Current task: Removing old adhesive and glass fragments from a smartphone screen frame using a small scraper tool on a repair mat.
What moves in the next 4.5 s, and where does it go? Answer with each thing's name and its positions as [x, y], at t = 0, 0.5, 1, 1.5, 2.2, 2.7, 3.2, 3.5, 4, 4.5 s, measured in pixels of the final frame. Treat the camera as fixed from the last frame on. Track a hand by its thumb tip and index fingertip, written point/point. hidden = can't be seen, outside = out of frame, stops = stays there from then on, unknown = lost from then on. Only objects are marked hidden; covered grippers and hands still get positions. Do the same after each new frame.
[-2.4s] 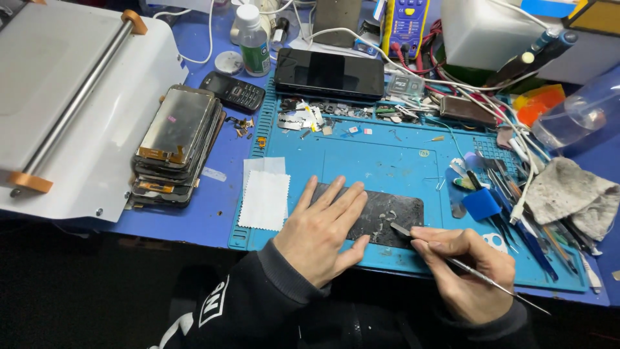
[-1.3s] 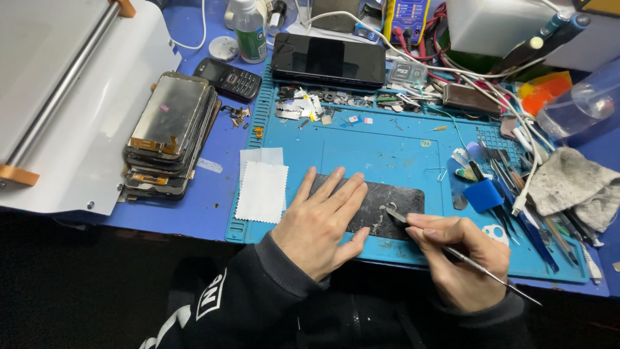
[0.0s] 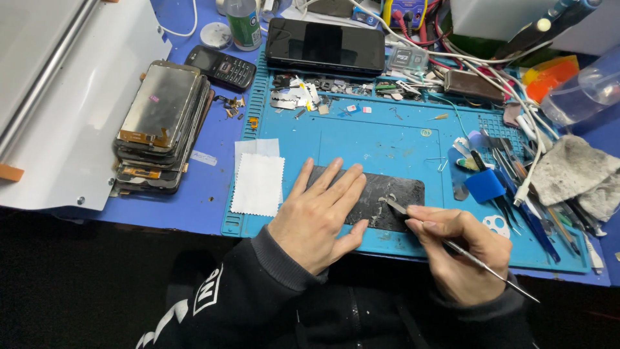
metal scraper tool: [461, 251] [467, 251] [469, 238] [464, 237] [455, 235] [462, 235] [455, 237] [466, 240] [462, 240] [472, 242]
right hand: [414, 226]/[430, 229] [417, 225]/[434, 229] [420, 219]/[443, 225] [418, 220]/[442, 228] [408, 216]/[432, 224] [415, 215]/[440, 226] [406, 216]/[432, 228] [410, 216]/[435, 231] [408, 222]/[422, 227] [416, 224]/[433, 231]

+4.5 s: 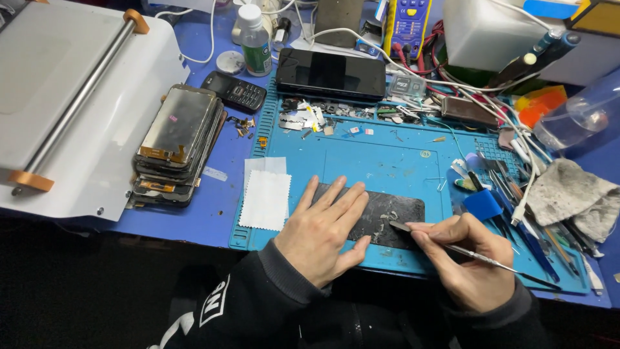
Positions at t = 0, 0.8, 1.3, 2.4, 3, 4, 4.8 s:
metal scraper tool: [475, 255] [467, 252] [468, 254] [457, 258] stops
right hand: [420, 237]/[437, 244] [413, 233]/[429, 239] [415, 232]/[440, 244] [405, 233]/[428, 243] [406, 234]/[429, 243] [407, 236]/[430, 248] [404, 233]/[424, 244]

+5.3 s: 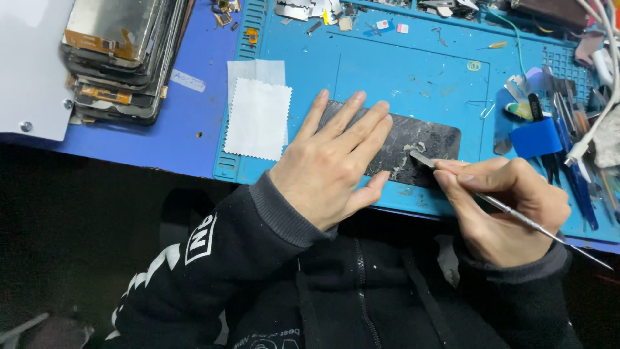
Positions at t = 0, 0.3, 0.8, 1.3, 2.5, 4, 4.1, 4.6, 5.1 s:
metal scraper tool: [511, 210] [512, 214] [510, 203] [530, 195] [511, 200] [511, 200] [512, 198] [514, 179] [497, 184]
black phone screen panel with adhesive residue: [388, 146] [390, 148] [397, 141] [397, 153] [392, 159] [378, 156] stops
left hand: [385, 180]/[386, 119] [385, 181]/[386, 121] [390, 176]/[392, 114] [404, 180]/[390, 121] [409, 189]/[384, 130] [398, 187]/[393, 133] [396, 185]/[392, 133] [395, 187]/[391, 135] [391, 187]/[390, 134]
right hand: [444, 172]/[473, 193] [446, 174]/[476, 190] [446, 171]/[466, 176] [461, 169]/[487, 157] [448, 177]/[466, 164] [450, 171]/[478, 176] [454, 172]/[481, 176] [460, 160]/[495, 170] [441, 166]/[471, 172]

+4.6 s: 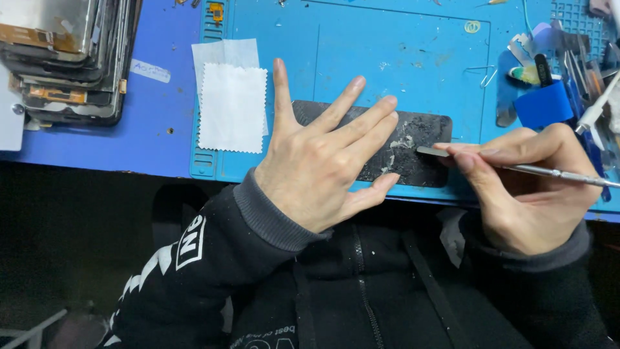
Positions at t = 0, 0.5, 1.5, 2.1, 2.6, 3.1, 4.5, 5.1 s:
metal scraper tool: [533, 170] [513, 176] [508, 191] [507, 193] [508, 193] [517, 187] [510, 186] [510, 184]
right hand: [470, 147]/[511, 159] [447, 154]/[482, 162] [434, 157]/[471, 169] [433, 159]/[469, 170] [439, 156]/[474, 169] [447, 158]/[484, 167] [437, 157]/[474, 169] [438, 158]/[474, 169]

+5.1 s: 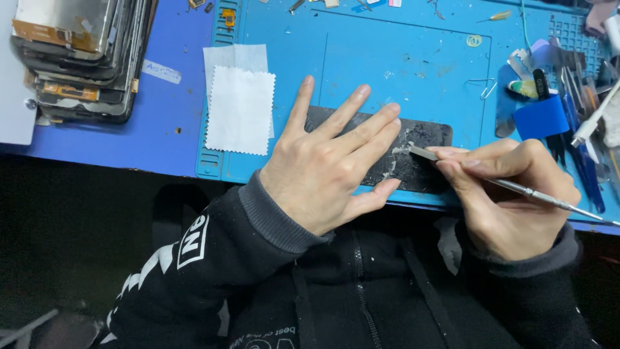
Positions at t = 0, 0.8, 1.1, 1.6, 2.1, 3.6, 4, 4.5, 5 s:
metal scraper tool: [519, 188] [523, 188] [527, 190] [549, 192] [539, 192] [559, 180] [549, 179] [550, 185] [588, 137]
black phone screen panel with adhesive residue: [376, 149] [379, 148] [381, 148] [384, 144] [389, 146] [395, 142] [395, 144] stops
left hand: [393, 186]/[392, 123] [395, 185]/[396, 122] [397, 185]/[396, 121] [397, 184]/[402, 117] [403, 185]/[408, 119] [409, 179]/[414, 114] [409, 182]/[412, 115] [409, 183]/[416, 116] [409, 186]/[415, 120]
right hand: [448, 161]/[484, 172] [452, 154]/[491, 169] [453, 157]/[490, 170] [463, 158]/[496, 177] [456, 158]/[475, 165] [474, 155]/[496, 166] [466, 156]/[489, 165] [464, 158]/[487, 164] [484, 148]/[523, 128]

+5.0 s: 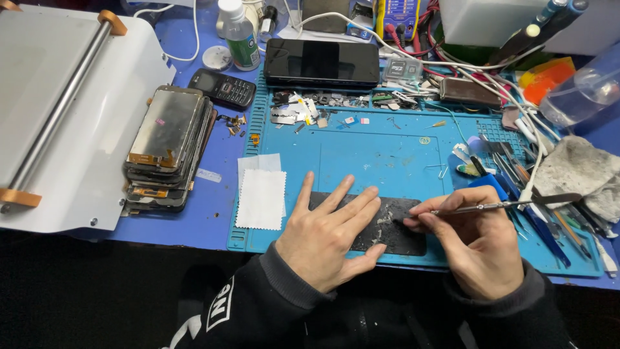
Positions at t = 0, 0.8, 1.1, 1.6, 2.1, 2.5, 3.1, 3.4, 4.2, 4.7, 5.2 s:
metal scraper tool: [492, 206] [469, 221] [460, 221] [448, 220] [451, 224] [446, 225] [450, 226] [453, 229] stops
black phone screen panel with adhesive residue: [366, 223] [356, 226] [354, 224] stops
left hand: [380, 252]/[375, 203] [373, 255]/[365, 206] [370, 252]/[363, 206] [370, 252]/[361, 206] [367, 253]/[359, 207] stops
right hand: [430, 220]/[450, 203] [426, 219]/[445, 217] [421, 217]/[445, 215] [408, 217]/[431, 212] [411, 219]/[437, 219] [406, 221]/[430, 218] [409, 221]/[432, 221] [410, 223]/[435, 226] [410, 225]/[434, 228] [407, 226]/[431, 228] [410, 226]/[436, 227]

